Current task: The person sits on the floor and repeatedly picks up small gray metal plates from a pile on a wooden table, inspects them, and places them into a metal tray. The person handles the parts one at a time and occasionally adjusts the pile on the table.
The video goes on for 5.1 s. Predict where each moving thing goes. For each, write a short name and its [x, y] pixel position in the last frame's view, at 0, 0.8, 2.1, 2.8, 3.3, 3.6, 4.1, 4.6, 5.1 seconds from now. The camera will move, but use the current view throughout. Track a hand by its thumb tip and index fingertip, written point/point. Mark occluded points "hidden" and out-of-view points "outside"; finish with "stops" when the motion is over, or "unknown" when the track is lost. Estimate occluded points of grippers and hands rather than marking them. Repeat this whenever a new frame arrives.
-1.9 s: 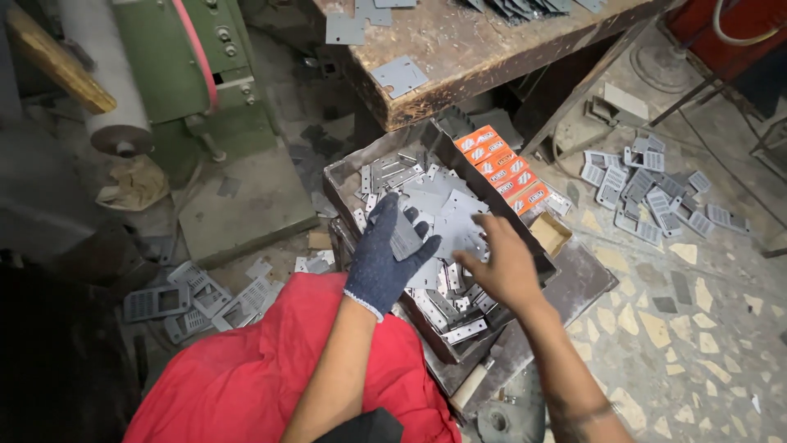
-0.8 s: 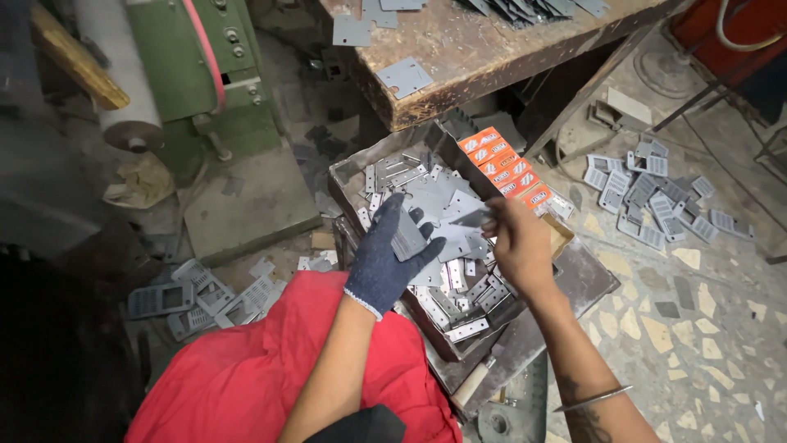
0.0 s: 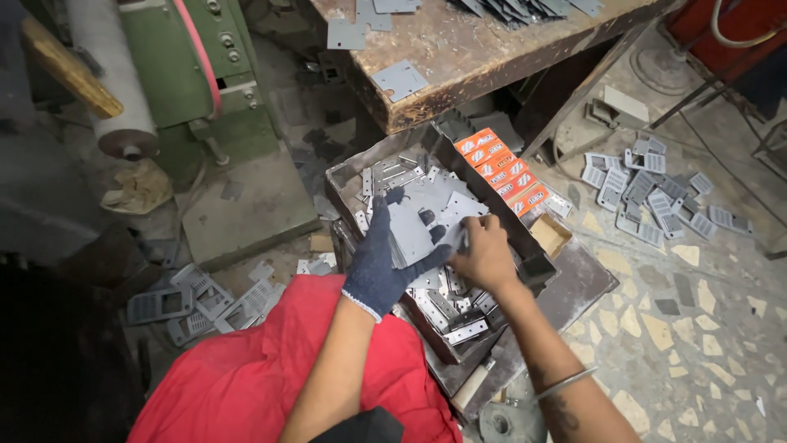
thick stack of gray metal plates: [409, 236] [422, 276] [395, 289] [395, 289] [398, 287] [403, 293] [392, 293] [404, 306] [404, 278]
gray metal plate: hidden hidden hidden [410, 221] [434, 227] [407, 280] hidden hidden hidden
left hand: [374, 203]/[404, 194] [391, 244]/[414, 228] [365, 266]/[382, 248] [369, 264]/[380, 248] [374, 265]/[382, 247] [382, 267]/[391, 247] [355, 266]/[396, 255] [369, 263]/[417, 256] [374, 254]/[391, 245]
right hand: [448, 252]/[467, 224] [451, 242]/[452, 231] [452, 225]/[454, 210] [409, 239]/[430, 200] [449, 209]/[448, 203] [406, 243]/[412, 231] [390, 310]/[374, 229] [405, 343]/[378, 247] [441, 224]/[464, 202]

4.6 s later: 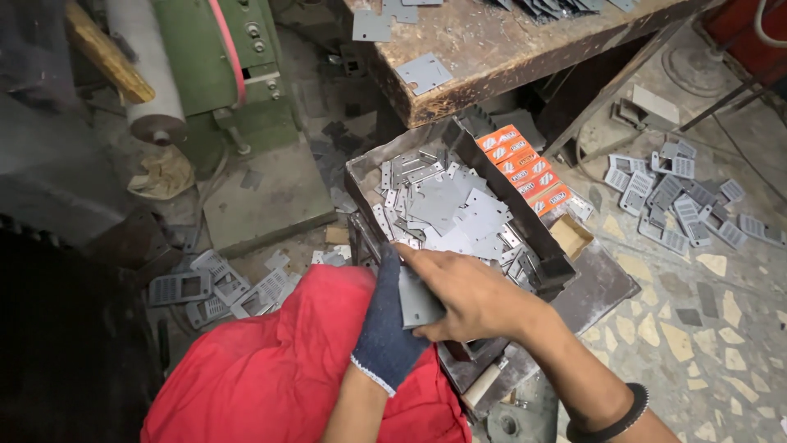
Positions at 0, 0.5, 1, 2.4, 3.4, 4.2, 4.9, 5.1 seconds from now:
thick stack of gray metal plates: [419, 298] [421, 270] [419, 275] [424, 277] [418, 279] [418, 273] [412, 286] [420, 274]
gray metal plate: hidden hidden hidden [472, 252] [421, 271] hidden hidden hidden
left hand: [386, 254]/[434, 249] [393, 245]/[409, 237] [400, 243]/[419, 238] [407, 244]/[411, 230] [381, 246]/[415, 234] [398, 249]/[405, 230] [382, 248]/[406, 238] [394, 249]/[410, 236]
right hand: [420, 335]/[397, 237] [460, 219]/[484, 198] [444, 239]/[456, 196] [492, 259]/[496, 253] [451, 263]/[441, 259] [498, 250]/[503, 230] [434, 281]/[407, 266] [459, 238]/[448, 212]

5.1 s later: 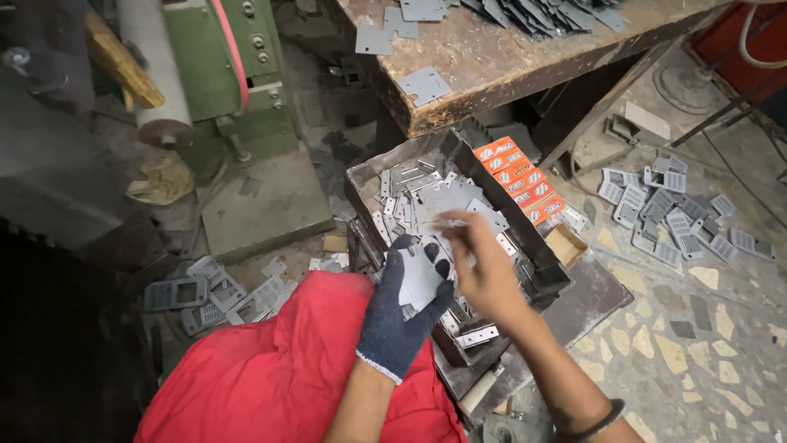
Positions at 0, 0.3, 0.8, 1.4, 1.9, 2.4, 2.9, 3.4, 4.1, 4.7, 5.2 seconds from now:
gray metal plate: hidden [454, 240] [462, 215] [439, 257] hidden hidden hidden hidden hidden hidden hidden
gray metal plate: hidden hidden hidden hidden [451, 263] [415, 264] hidden hidden hidden hidden hidden
gray metal plate: hidden hidden hidden hidden hidden hidden [463, 259] [474, 262] [418, 275] hidden hidden
left hand: [392, 255]/[408, 243] [375, 261]/[397, 237] [399, 258]/[404, 244] [396, 261]/[404, 247] [391, 258]/[401, 244] [376, 254]/[415, 243] [395, 266]/[402, 245] [394, 263]/[399, 247] [385, 263]/[403, 247] [414, 272]/[408, 244] [384, 256]/[406, 245]
right hand: [457, 245]/[446, 219] [448, 262]/[476, 231] [483, 227]/[483, 215] [450, 261]/[422, 245] [456, 271]/[469, 246] [438, 274]/[437, 269] [464, 280]/[484, 244] [475, 274]/[497, 245] [446, 272]/[440, 273] [462, 283]/[483, 251] [469, 255]/[472, 245]

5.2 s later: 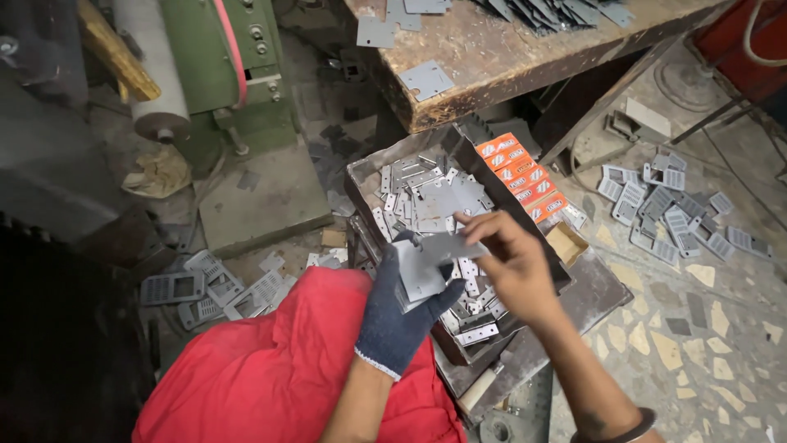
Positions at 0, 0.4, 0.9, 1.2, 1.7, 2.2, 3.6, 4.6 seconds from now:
thick stack of gray metal plates: [417, 277] [416, 288] [435, 291] [444, 296] [487, 306] [621, 295] [601, 301] [601, 301]
gray metal plate: [450, 249] [419, 276] hidden hidden hidden hidden hidden hidden
left hand: [386, 250]/[409, 239] [393, 267]/[423, 255] [399, 269]/[440, 260] [408, 271]/[443, 264] [439, 264]/[483, 271] [439, 261]/[453, 249] [421, 251]/[444, 238] [399, 241]/[417, 220]
right hand: [472, 249]/[475, 239] [466, 284]/[433, 273] [428, 345]/[407, 240] [427, 337]/[410, 234] [455, 353]/[450, 246] [592, 317]/[635, 265] [506, 248]/[521, 214] [474, 207]/[488, 181]

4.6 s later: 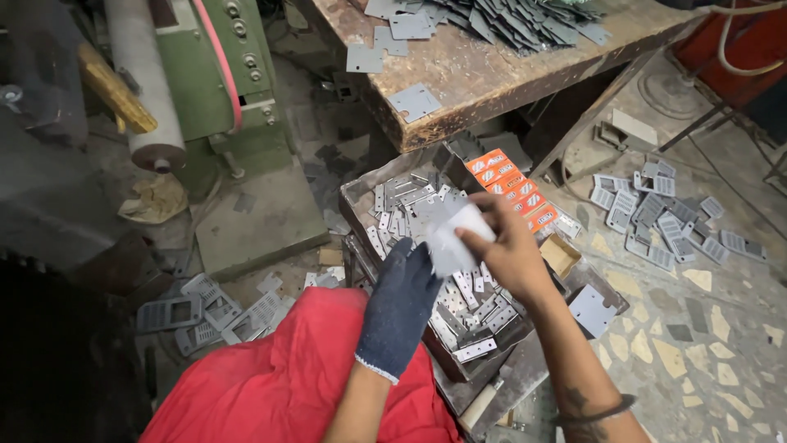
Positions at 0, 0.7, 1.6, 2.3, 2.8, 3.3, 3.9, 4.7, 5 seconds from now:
thin stack of gray metal plates: [457, 240] [396, 278] [395, 282] [394, 290] [400, 290] [396, 293] stops
gray metal plate: hidden hidden hidden [423, 227] [442, 225] [446, 245] [477, 302] [528, 395] hidden
left hand: [394, 261]/[412, 240] [360, 251]/[396, 237] [360, 258]/[403, 237] [354, 257]/[400, 248] [364, 261]/[393, 244] [366, 265]/[391, 247] [363, 267]/[391, 245] [351, 264]/[380, 243] [356, 265]/[382, 253]
right hand: [466, 225]/[478, 199] [406, 240]/[450, 221] [437, 235]/[454, 227] [418, 235]/[443, 219] [458, 230]/[464, 231] [466, 244]/[466, 237] [509, 326]/[511, 333] [537, 384]/[532, 380] [484, 290]/[484, 293]

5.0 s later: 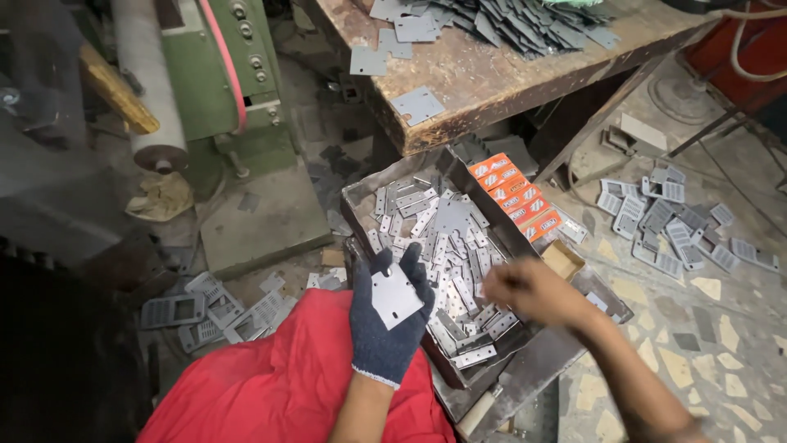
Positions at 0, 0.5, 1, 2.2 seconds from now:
thin stack of gray metal plates: [395, 297] [397, 296] [407, 299] [596, 306]
left hand: [360, 266]/[386, 255] [367, 264]/[395, 252] [385, 259]/[411, 251] [423, 276]/[446, 267]
right hand: [489, 294]/[489, 297] [456, 228]/[465, 201] [443, 314]/[425, 293] [589, 328]/[610, 288]

